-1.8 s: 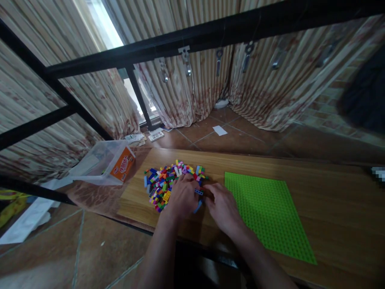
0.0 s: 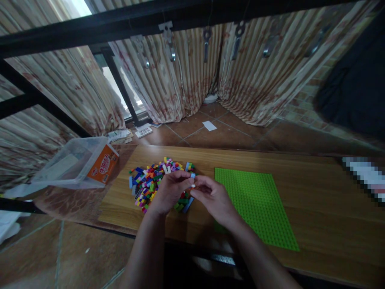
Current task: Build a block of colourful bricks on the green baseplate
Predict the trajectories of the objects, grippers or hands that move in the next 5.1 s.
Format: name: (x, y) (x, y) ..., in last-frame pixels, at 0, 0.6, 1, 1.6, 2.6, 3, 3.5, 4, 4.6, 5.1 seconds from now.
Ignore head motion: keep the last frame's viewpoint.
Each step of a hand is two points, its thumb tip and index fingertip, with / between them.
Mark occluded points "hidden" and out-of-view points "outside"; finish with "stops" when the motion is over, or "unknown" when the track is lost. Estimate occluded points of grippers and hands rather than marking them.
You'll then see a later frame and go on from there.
long light blue brick: (193, 177) (184, 175) (183, 180) (183, 186) hidden hidden hidden hidden hidden hidden
left hand: (197, 180)/(195, 180) (190, 180)/(187, 180) (184, 186)/(186, 183) (179, 178)/(182, 179) (198, 190)/(200, 194) (189, 190)/(192, 187) (181, 203)/(189, 197) (176, 194)/(181, 190) (170, 184)/(173, 178) (177, 179)/(178, 174)
right hand: (192, 191)/(192, 181) (201, 186)/(199, 187) (197, 195)/(190, 190) (196, 195)/(193, 192) (193, 193)/(190, 181) (196, 194)/(194, 186) (198, 194)/(193, 185) (195, 166)/(191, 162) (191, 173)/(190, 170) (188, 170)/(189, 161)

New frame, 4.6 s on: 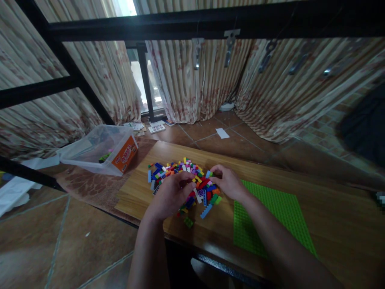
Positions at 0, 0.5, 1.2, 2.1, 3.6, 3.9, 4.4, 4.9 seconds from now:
light blue brick: (209, 174) (211, 173) (203, 184) (198, 188) (201, 188) (197, 191) hidden hidden
small yellow brick: hidden (214, 174) (206, 185) (206, 190) hidden hidden hidden hidden
left hand: (196, 185)/(197, 180) (203, 181)/(203, 176) (213, 190)/(206, 191) (202, 191)/(198, 197) (204, 193)/(201, 192) (195, 193)/(198, 192) (192, 185)/(194, 185) (199, 179)/(200, 184)
right hand: (211, 178)/(210, 174) (215, 174)/(215, 166) (205, 185)/(204, 190) (204, 189)/(202, 191) (206, 190)/(205, 190) (207, 194)/(202, 190) (196, 169)/(194, 165) (199, 183)/(193, 178)

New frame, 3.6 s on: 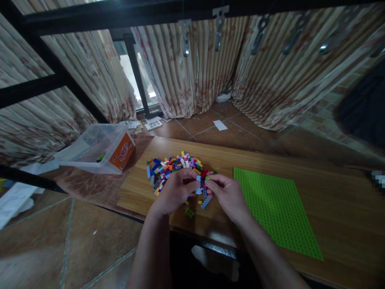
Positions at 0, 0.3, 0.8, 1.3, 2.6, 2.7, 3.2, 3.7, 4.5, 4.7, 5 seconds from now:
dark blue brick: hidden hidden hidden hidden hidden hidden hidden hidden (155, 161) (152, 158) (167, 161)
grey brick: hidden hidden hidden hidden hidden hidden hidden (173, 171) (257, 172) (253, 173) (249, 176)
left hand: (202, 184)/(200, 183) (194, 185)/(197, 184) (190, 178)/(192, 177) (197, 171)/(198, 176) (190, 183)/(189, 184) (185, 179)/(183, 183) (130, 173)/(133, 173) (139, 169)/(140, 171) (153, 162)/(158, 162) (154, 162)/(156, 159) (172, 168)/(170, 165)
right hand: (204, 181)/(204, 181) (206, 185)/(201, 182) (194, 162)/(192, 158) (197, 175)/(191, 170) (199, 176)/(195, 176) (193, 170)/(189, 170) (150, 187)/(150, 183) (172, 176)/(170, 168) (258, 176)/(257, 166) (258, 175)/(254, 165) (252, 177)/(248, 169)

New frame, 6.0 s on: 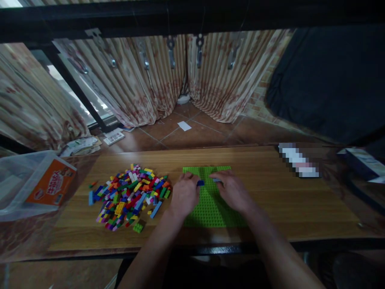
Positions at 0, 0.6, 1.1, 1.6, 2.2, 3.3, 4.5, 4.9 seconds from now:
small orange brick: hidden hidden hidden hidden (196, 184) (207, 184) (207, 184) (212, 181)
left hand: (197, 187)/(200, 184) (118, 187)/(120, 182) (113, 194)/(116, 183) (111, 192)/(116, 186) (196, 185)/(197, 191) (196, 187)/(198, 183) (192, 185)/(196, 182) (198, 184)/(201, 180)
right hand: (219, 183)/(208, 179) (214, 186)/(211, 180) (213, 183)/(211, 179) (214, 182)/(211, 178) (208, 182)/(204, 176) (209, 187)/(205, 179) (205, 187)/(202, 181) (211, 184)/(208, 179)

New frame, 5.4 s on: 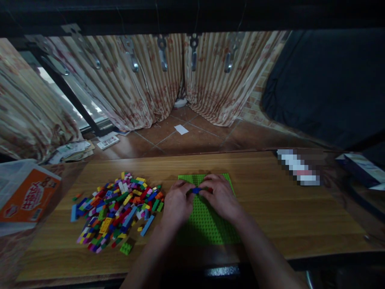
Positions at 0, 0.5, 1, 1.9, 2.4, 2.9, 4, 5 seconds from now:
left hand: (191, 194)/(196, 188) (190, 190)/(195, 191) (191, 190)/(194, 192) (190, 190)/(192, 193) (194, 194)/(197, 189) (194, 194)/(197, 190) (199, 204)/(204, 192) (192, 198)/(199, 188)
right hand: (201, 191)/(198, 190) (201, 192)/(198, 190) (201, 192)/(198, 191) (200, 192)/(198, 191) (214, 194)/(216, 184) (207, 194)/(205, 192) (206, 191)/(203, 191) (206, 192)/(204, 189)

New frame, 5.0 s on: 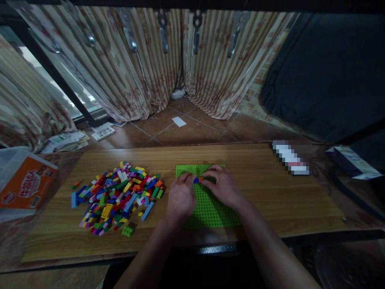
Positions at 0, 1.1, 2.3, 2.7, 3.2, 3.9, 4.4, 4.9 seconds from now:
left hand: (190, 186)/(197, 176) (195, 190)/(201, 182) (192, 187)/(193, 185) (192, 188)/(193, 185) (193, 188)/(194, 187) (193, 187)/(196, 184) (198, 185)/(199, 182) (199, 184)/(201, 182)
right hand: (203, 181)/(201, 178) (204, 179)/(200, 179) (201, 182)/(201, 182) (201, 182)/(201, 182) (201, 185)/(200, 183) (213, 189)/(211, 181) (212, 180)/(211, 179) (210, 186)/(209, 184)

